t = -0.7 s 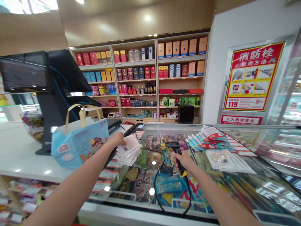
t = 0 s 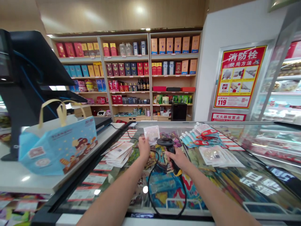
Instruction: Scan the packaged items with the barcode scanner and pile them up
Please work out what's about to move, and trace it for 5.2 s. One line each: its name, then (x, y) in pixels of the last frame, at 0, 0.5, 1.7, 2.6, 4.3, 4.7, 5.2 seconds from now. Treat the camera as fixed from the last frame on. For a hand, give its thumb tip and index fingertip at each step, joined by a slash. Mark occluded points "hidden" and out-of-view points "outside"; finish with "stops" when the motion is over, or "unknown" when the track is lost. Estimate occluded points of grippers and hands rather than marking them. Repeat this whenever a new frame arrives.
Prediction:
black and yellow barcode scanner: (171, 152) (171, 153) (235, 158) (206, 157) (163, 155) (161, 153) (160, 155)
small white plastic packet: (152, 134) (153, 136) (203, 147) (213, 156) stops
small white plastic packet: hidden hidden hidden (119, 150) hidden (137, 139) (137, 140)
left hand: (146, 138)/(146, 139) (147, 139)/(146, 140) (202, 148)/(200, 148) (170, 137)/(167, 133) unknown
right hand: (163, 152)/(168, 155) (164, 153)/(169, 158) (224, 155)/(229, 161) (196, 154)/(202, 158) (155, 154)/(161, 159) (154, 155)/(159, 157) (153, 158)/(158, 160)

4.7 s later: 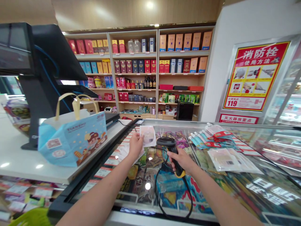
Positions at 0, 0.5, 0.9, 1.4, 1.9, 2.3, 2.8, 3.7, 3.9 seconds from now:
black and yellow barcode scanner: (173, 152) (171, 153) (174, 155) (222, 159) (249, 163) (235, 163) (182, 151) (174, 154) (174, 155)
small white plastic packet: (148, 136) (148, 137) (150, 137) (189, 141) (222, 154) (218, 159) stops
left hand: (143, 136)/(141, 137) (143, 137)/(141, 138) (145, 137)/(143, 138) (181, 139)/(178, 140) (206, 151)/(204, 150) (190, 142)/(188, 139) (140, 140)/(134, 140) (134, 144)/(128, 145) (135, 144)/(127, 147)
right hand: (166, 153)/(170, 156) (164, 156)/(168, 158) (166, 153)/(171, 157) (211, 154)/(218, 159) (235, 158)/(241, 163) (223, 158)/(229, 163) (174, 149)/(179, 154) (167, 154)/(172, 158) (167, 154)/(172, 158)

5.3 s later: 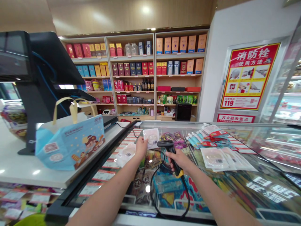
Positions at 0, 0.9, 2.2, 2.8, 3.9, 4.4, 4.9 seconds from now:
black and yellow barcode scanner: (172, 153) (171, 154) (232, 157) (234, 160) (171, 154) (173, 154) (174, 155)
small white plastic packet: (151, 138) (148, 140) (212, 153) (217, 158) (213, 158) stops
small white plastic packet: hidden hidden (132, 150) (132, 150) (129, 149) (156, 138) (155, 140)
left hand: (147, 139)/(146, 140) (143, 142)/(143, 142) (201, 149)/(198, 145) (198, 153)/(197, 145) (127, 147)/(124, 146) (149, 138)/(151, 138) (148, 140)/(149, 140)
right hand: (164, 153)/(169, 157) (164, 154)/(168, 160) (221, 153)/(226, 158) (222, 157)/(229, 163) (164, 153)/(168, 158) (166, 151)/(170, 158) (167, 154)/(171, 160)

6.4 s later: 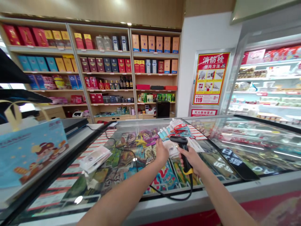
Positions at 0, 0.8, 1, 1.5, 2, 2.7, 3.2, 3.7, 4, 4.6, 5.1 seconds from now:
black and yellow barcode scanner: (183, 150) (186, 151) (179, 151) (145, 149) (140, 153) (138, 152) (138, 153) (145, 150) (169, 148) (188, 149) (175, 151)
small white plastic packet: (95, 158) (95, 158) (95, 158) (95, 158) (97, 155) (121, 140) (122, 140) (131, 141) (158, 142) (177, 145) (182, 147)
right hand: (175, 148)/(180, 151) (178, 150)/(182, 153) (171, 150)/(175, 155) (138, 149)/(143, 152) (134, 152)/(137, 156) (131, 153)/(136, 157) (131, 154)/(136, 156) (138, 150)/(142, 154) (162, 146)/(166, 150) (180, 147)/(184, 150) (168, 150)/(172, 154)

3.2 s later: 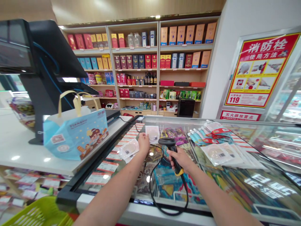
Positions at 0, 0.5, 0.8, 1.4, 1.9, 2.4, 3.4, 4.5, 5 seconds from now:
black and yellow barcode scanner: (173, 151) (180, 150) (212, 153) (240, 160) (219, 158) (177, 149) (173, 149) (170, 152) (185, 150)
small white plastic packet: (152, 134) (161, 136) (189, 142) (211, 149) (218, 153) stops
small white plastic packet: (129, 149) (129, 149) (129, 149) (129, 149) (129, 149) (129, 149) (152, 136) (151, 135) (162, 136)
left hand: (147, 135)/(147, 136) (157, 138)/(157, 135) (185, 144)/(182, 138) (216, 154)/(214, 152) (200, 150)/(199, 147) (143, 143)/(139, 136) (145, 134)/(146, 136) (144, 134)/(145, 136) (156, 136)/(156, 133)
right hand: (166, 151)/(169, 154) (173, 148)/(177, 153) (203, 150)/(207, 155) (229, 155)/(233, 160) (210, 155)/(214, 160) (170, 148)/(174, 154) (165, 148)/(169, 151) (163, 152)/(167, 155) (178, 147)/(182, 151)

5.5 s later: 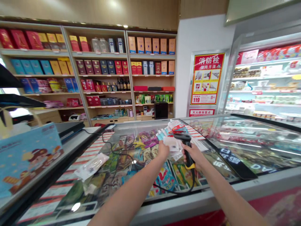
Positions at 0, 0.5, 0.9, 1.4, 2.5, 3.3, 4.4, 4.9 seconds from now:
black and yellow barcode scanner: (187, 147) (186, 149) (163, 148) (136, 153) (139, 156) (147, 150) (184, 148) (155, 150)
small white plastic packet: (92, 165) (92, 165) (95, 165) (98, 164) (120, 143) (127, 143) (174, 149) (171, 151)
left hand: (168, 147)/(167, 141) (166, 148)/(166, 146) (117, 151)/(116, 148) (101, 164)/(97, 159) (117, 144)/(116, 146) (126, 142)/(125, 144) (167, 149)/(167, 143) (124, 148)/(123, 145)
right hand: (179, 145)/(183, 147) (178, 146)/(182, 151) (156, 147)/(160, 150) (130, 152)/(133, 156) (132, 157)/(137, 161) (140, 149)/(146, 152) (176, 145)/(180, 149) (147, 150)/(152, 153)

